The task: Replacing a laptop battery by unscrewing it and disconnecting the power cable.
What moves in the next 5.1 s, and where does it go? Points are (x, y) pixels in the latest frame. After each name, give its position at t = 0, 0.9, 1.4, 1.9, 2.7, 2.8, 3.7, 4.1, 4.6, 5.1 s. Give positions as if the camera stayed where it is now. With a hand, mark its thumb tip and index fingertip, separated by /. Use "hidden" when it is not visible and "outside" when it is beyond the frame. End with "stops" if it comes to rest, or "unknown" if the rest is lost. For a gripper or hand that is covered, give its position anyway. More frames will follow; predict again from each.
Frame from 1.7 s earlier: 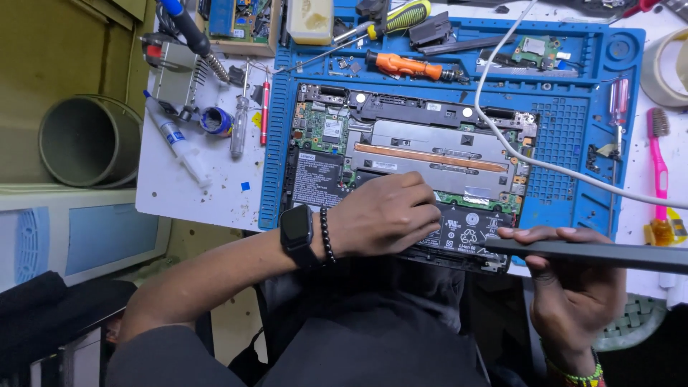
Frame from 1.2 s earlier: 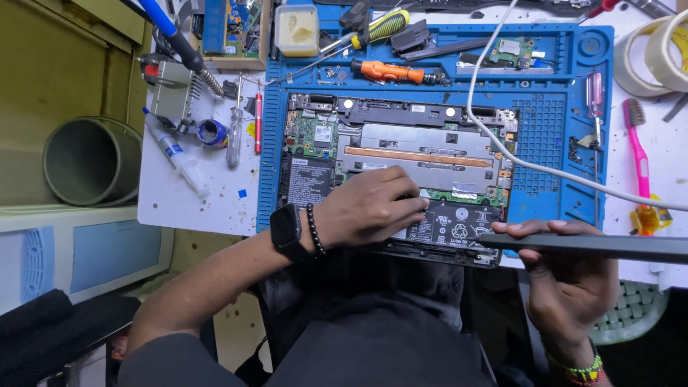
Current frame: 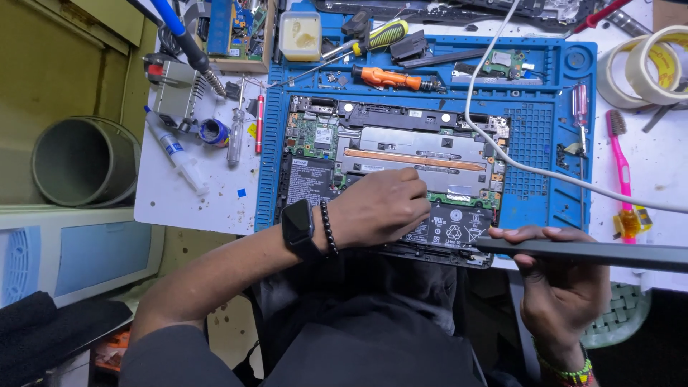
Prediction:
dark grey electric screwdriver: (591, 253) (601, 254) (604, 255) (609, 258) (601, 261) (594, 259) (590, 260) (592, 261) (596, 261) (600, 264)
left hand: (429, 217)/(407, 215) (434, 196)/(428, 197) (429, 194)/(425, 195) (430, 199)/(431, 197) (413, 184)/(431, 189) (419, 188)/(429, 193) (434, 209)/(432, 203) (426, 197)/(434, 199) (432, 185)/(438, 194) (417, 193)/(435, 197)
right hand: (521, 251)/(548, 237) (525, 256)/(553, 239) (529, 257)/(554, 239) (530, 258)/(557, 242) (529, 262)/(561, 245) (530, 258)/(565, 245) (530, 260)/(567, 244) (531, 259)/(567, 245) (534, 260)/(572, 246) (536, 260)/(573, 248)

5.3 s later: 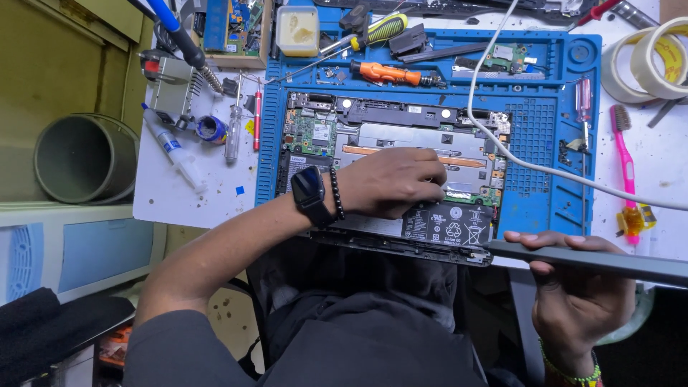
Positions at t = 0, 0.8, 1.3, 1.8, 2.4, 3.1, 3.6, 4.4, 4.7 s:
dark grey electric screwdriver: (599, 261) (577, 244) (531, 195) (516, 195) (513, 198) (512, 210) (523, 215) (519, 212) (515, 214)
left hand: (422, 190)/(433, 195) (414, 197)/(422, 200) (380, 209)/(382, 213) (369, 205)/(372, 211) stops
right hand: (534, 258)/(572, 245) (524, 240)/(560, 231) (499, 189)/(525, 181) (494, 196)/(528, 181) (493, 199)/(524, 186) (486, 204)/(515, 191) (500, 209)/(518, 199) (483, 201)/(511, 199) (478, 206)/(505, 201)

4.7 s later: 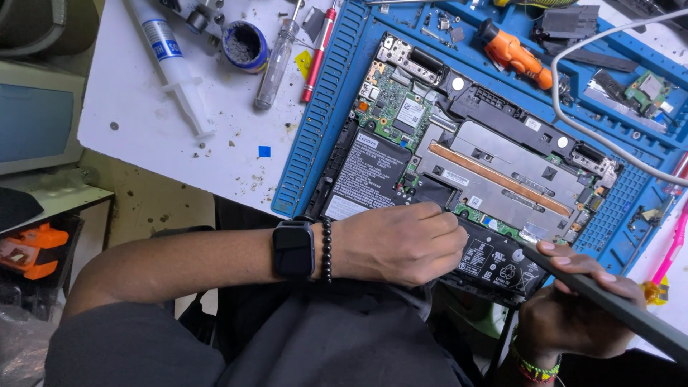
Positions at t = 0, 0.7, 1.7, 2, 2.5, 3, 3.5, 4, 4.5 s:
dark grey electric screwdriver: (613, 302) (614, 301) outside outside outside outside outside outside outside
left hand: (458, 248)/(449, 247) (455, 244)/(446, 247) (468, 254)/(469, 254) (501, 282)/(516, 255) (542, 307)/(561, 284) (615, 276)/(596, 271) (608, 269)/(591, 260) (622, 278)/(609, 278) (508, 254)/(501, 265)
right hand: (565, 272)/(601, 281) (559, 262)/(583, 270) outside outside outside outside outside outside outside

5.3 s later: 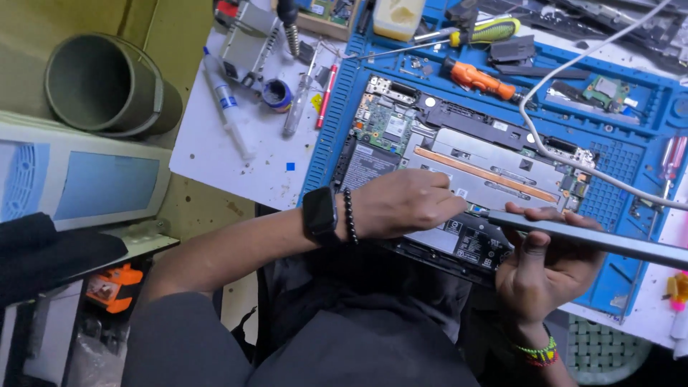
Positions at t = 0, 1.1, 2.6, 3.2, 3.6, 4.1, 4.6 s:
dark grey electric screwdriver: (589, 238) (587, 241) (595, 242) (599, 242) (609, 257) (585, 267) (569, 266)
left hand: (446, 197)/(440, 212) (449, 209)/(453, 213) (459, 211)/(453, 205) (465, 206)/(453, 202) (437, 215)/(438, 216) (450, 225)/(451, 218) (448, 229)/(446, 224)
right hand: (541, 231)/(573, 220) (539, 233)/(570, 223) (539, 232)/(568, 221) (544, 234)/(575, 223) (583, 253)/(616, 245) (568, 266)/(602, 258) (566, 271)/(597, 258)

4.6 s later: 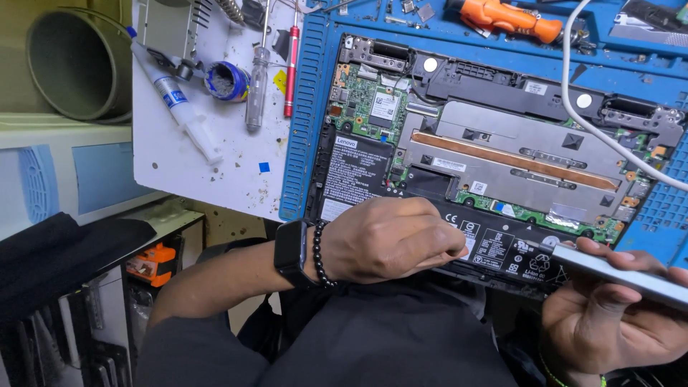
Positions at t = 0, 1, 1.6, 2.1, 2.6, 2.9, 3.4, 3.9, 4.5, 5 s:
dark grey electric screwdriver: (630, 278) (516, 380) (531, 355) (537, 344) (439, 343) (456, 383) (467, 384) (464, 355) (459, 321) (467, 342)
left hand: (461, 249)/(458, 246) (685, 253)/(682, 267) outside outside (492, 328)/(511, 317) (422, 291)/(430, 278) (444, 251)/(470, 226) (375, 245)/(401, 223) (321, 190)/(352, 161) (306, 162)/(354, 137)
right hand: (624, 286)/(674, 271) (471, 344)/(481, 338) (496, 326)/(516, 325) (473, 316)/(494, 311) (418, 336)/(405, 317) (418, 373)/(423, 361) (421, 363)/(429, 355) (448, 358)/(435, 334) (475, 331)/(451, 305) (478, 355)/(450, 321)

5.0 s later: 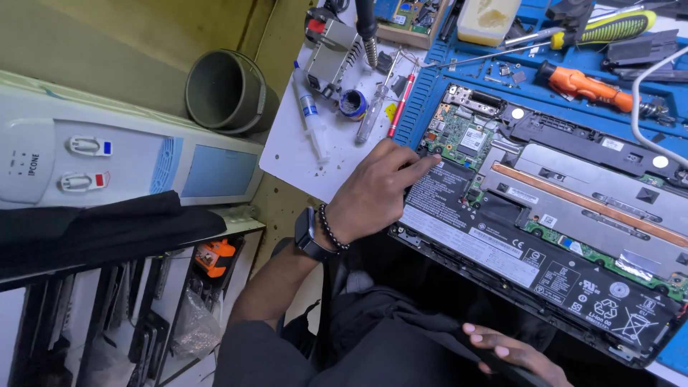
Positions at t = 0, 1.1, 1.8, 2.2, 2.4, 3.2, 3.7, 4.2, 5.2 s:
dark grey electric screwdriver: (514, 370) outside (533, 377) (533, 378) (533, 386) outside outside stops
left hand: (394, 171)/(442, 154) (403, 172)/(439, 153) (491, 215)/(487, 208) (538, 232)/(531, 224) (535, 231)/(529, 223) (537, 239)/(533, 226) (546, 237)/(539, 229) (541, 232)/(537, 226) (500, 216)/(523, 223)
right hand: (524, 386)/(499, 345) (512, 375)/(493, 354) (491, 356)/(493, 340) (486, 352)/(495, 336) (484, 359)/(491, 343) (487, 362)/(491, 346) (504, 365)/(491, 349) (499, 365)/(494, 348) (486, 363)/(496, 351)

